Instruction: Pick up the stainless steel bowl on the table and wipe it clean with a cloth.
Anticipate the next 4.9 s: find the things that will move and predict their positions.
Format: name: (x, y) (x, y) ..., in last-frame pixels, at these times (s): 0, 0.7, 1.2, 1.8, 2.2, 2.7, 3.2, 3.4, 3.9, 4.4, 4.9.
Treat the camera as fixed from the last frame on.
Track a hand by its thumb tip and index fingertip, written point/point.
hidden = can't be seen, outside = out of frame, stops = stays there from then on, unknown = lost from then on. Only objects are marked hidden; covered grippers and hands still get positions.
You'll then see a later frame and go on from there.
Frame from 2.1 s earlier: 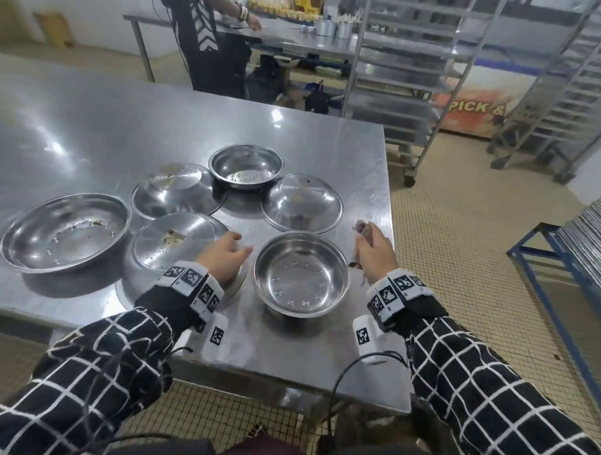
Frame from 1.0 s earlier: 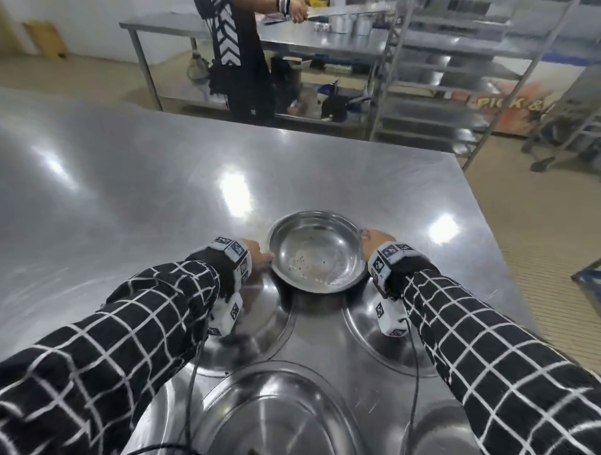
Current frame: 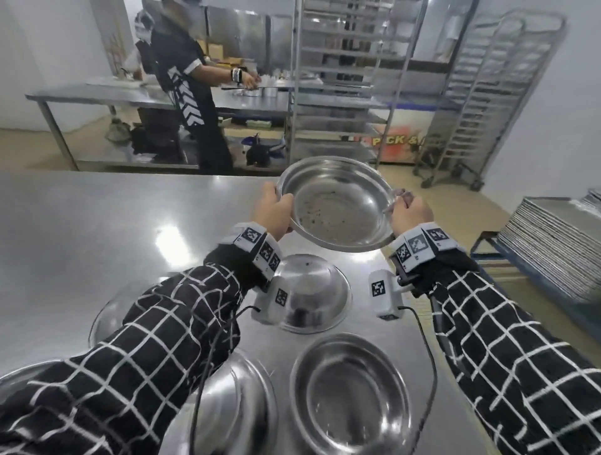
small stainless steel bowl: (337, 204) outside outside outside outside outside outside outside outside outside outside
grey-purple cloth: (402, 198) outside outside outside outside outside outside outside outside outside outside
left hand: (296, 197)/(296, 197) outside outside/(582, 368) outside outside outside outside outside outside outside outside
right hand: (409, 199)/(404, 205) outside outside outside outside outside outside outside outside outside outside

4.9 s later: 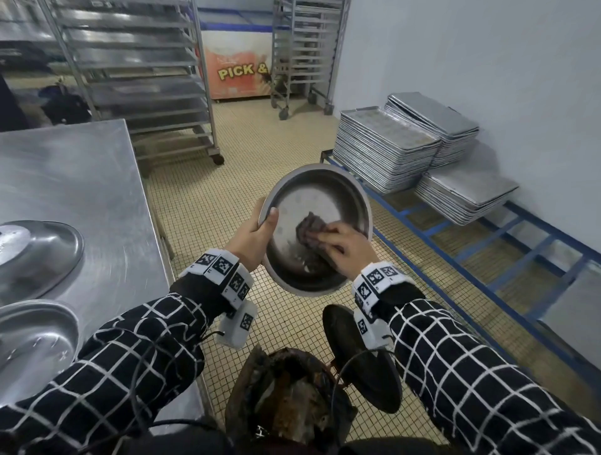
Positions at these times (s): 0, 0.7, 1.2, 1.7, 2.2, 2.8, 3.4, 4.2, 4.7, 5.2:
small stainless steel bowl: (315, 228) (299, 206) (300, 211) (305, 237) (310, 235) (282, 223) (302, 219) (309, 258) (305, 214) (293, 229)
grey-purple cloth: (312, 232) (308, 251) (280, 244) (346, 233) (373, 225) (341, 248) (293, 250) (364, 234) (366, 241) (277, 259)
left hand: (276, 206)/(279, 197) (262, 204)/(255, 191) (263, 203)/(260, 193) (273, 215)/(272, 210) (274, 231)/(259, 208) (249, 229)/(244, 217) (260, 208)/(260, 191) (269, 225)/(284, 231) (279, 241)/(275, 229) (253, 227)/(255, 229)
right hand: (325, 246)/(316, 237) (312, 251)/(312, 236) (281, 271)/(278, 243) (330, 254)/(349, 228) (360, 230)/(365, 228) (332, 246)/(333, 249) (288, 274)/(282, 247) (352, 236)/(355, 230) (356, 236)/(352, 243) (277, 276)/(274, 260)

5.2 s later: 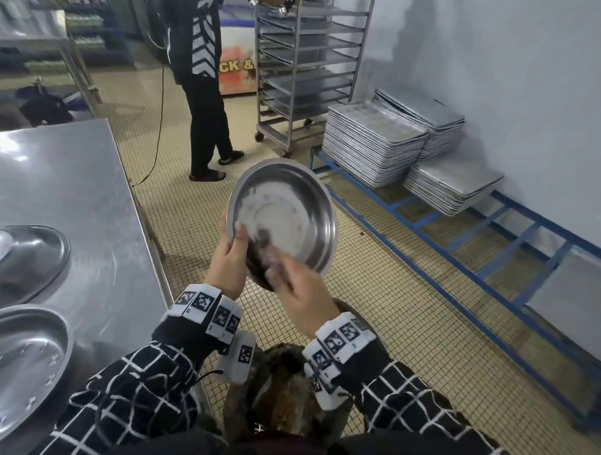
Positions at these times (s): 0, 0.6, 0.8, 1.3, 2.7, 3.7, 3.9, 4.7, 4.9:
small stainless steel bowl: (283, 223) (296, 222) (287, 233) (294, 265) (273, 235) (291, 260) (291, 253) (286, 220) (290, 219)
grey-purple cloth: (268, 253) (277, 265) (312, 252) (340, 219) (279, 272) (325, 224) (336, 224) (354, 213) (355, 223)
left hand: (242, 222)/(245, 225) (256, 206)/(256, 190) (249, 212)/(254, 196) (251, 227)/(264, 243) (232, 206)/(234, 190) (243, 227)/(264, 243) (239, 223)/(258, 234) (234, 213)/(257, 220) (250, 222)/(261, 225)
right hand: (267, 270)/(264, 254) (272, 281)/(265, 260) (304, 271)/(301, 249) (334, 222)/(337, 230) (270, 288)/(263, 266) (326, 231)/(325, 220) (333, 228)/(332, 229) (349, 220)/(349, 220) (352, 227)/(354, 221)

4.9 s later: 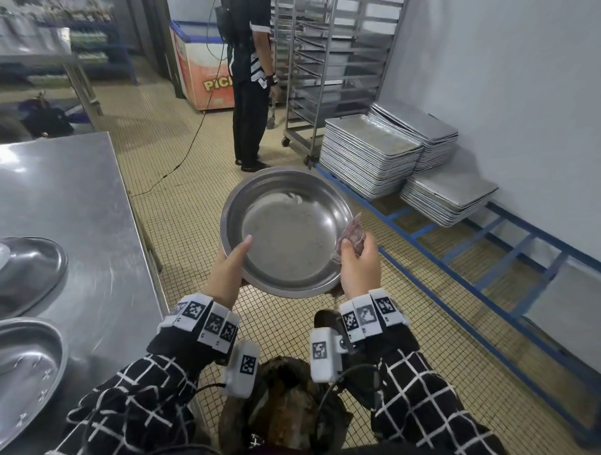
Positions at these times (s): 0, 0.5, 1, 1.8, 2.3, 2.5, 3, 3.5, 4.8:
small stainless steel bowl: (287, 232) (283, 242) (284, 255) (287, 214) (284, 255) (280, 241) (263, 232) (282, 275) (282, 248)
grey-purple cloth: (351, 235) (352, 237) (350, 230) (348, 233) (345, 229) (341, 250) (286, 277) (313, 248) (299, 254)
left hand: (248, 234)/(258, 237) (224, 231)/(251, 235) (238, 238)/(253, 237) (264, 245)/(256, 238) (234, 234)/(255, 241) (234, 234)/(243, 233) (222, 224)/(213, 222) (251, 235)/(248, 231) (236, 225)/(252, 238)
right hand: (348, 239)/(350, 234) (348, 240)/(346, 242) (343, 236)/(341, 239) (343, 232)/(344, 233) (342, 235)/(339, 241) (332, 255)/(328, 264) (278, 284)/(278, 272) (313, 246)/(311, 253) (288, 279)/(300, 242)

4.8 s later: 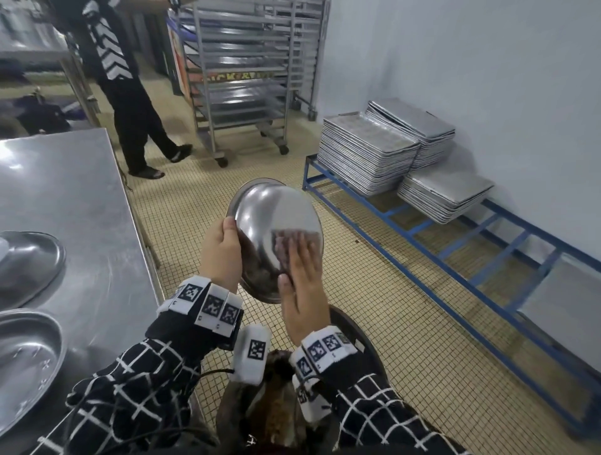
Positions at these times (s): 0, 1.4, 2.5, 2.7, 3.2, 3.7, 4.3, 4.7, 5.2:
small stainless steel bowl: (275, 240) (270, 257) (287, 297) (283, 299) (272, 280) (274, 271) (290, 275) (297, 285) (282, 294)
grey-purple cloth: (292, 246) (313, 225) (318, 244) (313, 244) (282, 239) (297, 230) (325, 238) (342, 243) (304, 243)
left hand: (231, 217)/(246, 231) (235, 220)/(246, 240) (262, 257)/(267, 268) (258, 254)/(263, 269) (251, 237)/(257, 254) (254, 235)/(256, 257) (246, 236)/(252, 254) (266, 254)/(271, 250) (260, 247)/(264, 266)
right hand: (281, 270)/(293, 234) (303, 239)/(313, 217) (322, 249)/(321, 256) (321, 250)/(321, 240) (289, 251)/(290, 232) (290, 255)/(300, 226) (347, 261)/(333, 267) (340, 241)/(333, 247) (303, 253)/(305, 240)

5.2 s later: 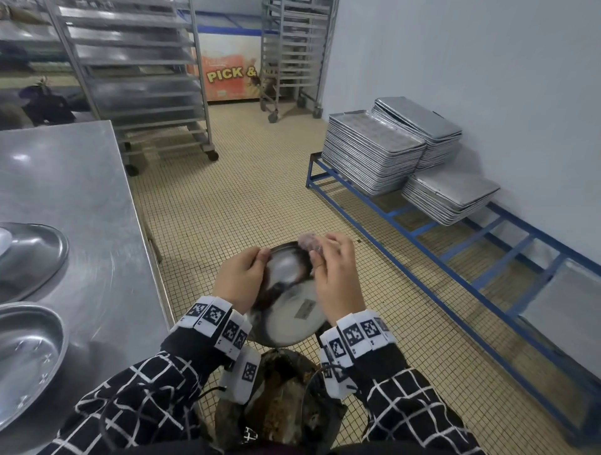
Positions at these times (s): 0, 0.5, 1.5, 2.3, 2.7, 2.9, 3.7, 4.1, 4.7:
small stainless steel bowl: (286, 296) (289, 272) (305, 277) (293, 278) (288, 269) (288, 272) (309, 291) (289, 290) (253, 255)
grey-purple cloth: (310, 244) (333, 266) (366, 251) (313, 242) (322, 252) (305, 238) (355, 252) (315, 254) (287, 297)
left hand: (266, 247)/(269, 266) (252, 233)/(259, 252) (255, 255)/(264, 248) (267, 237)/(279, 250) (255, 240)/(267, 254) (265, 240)/(276, 256) (273, 261)/(280, 256) (272, 256)/(276, 273) (215, 258)/(218, 274)
right hand: (309, 254)/(311, 241) (336, 264)/(337, 251) (369, 244)/(356, 249) (310, 262)/(316, 236) (324, 262)/(331, 239) (295, 255)/(305, 228) (357, 251)/(349, 254) (312, 273)/(313, 252) (287, 268)/(291, 255)

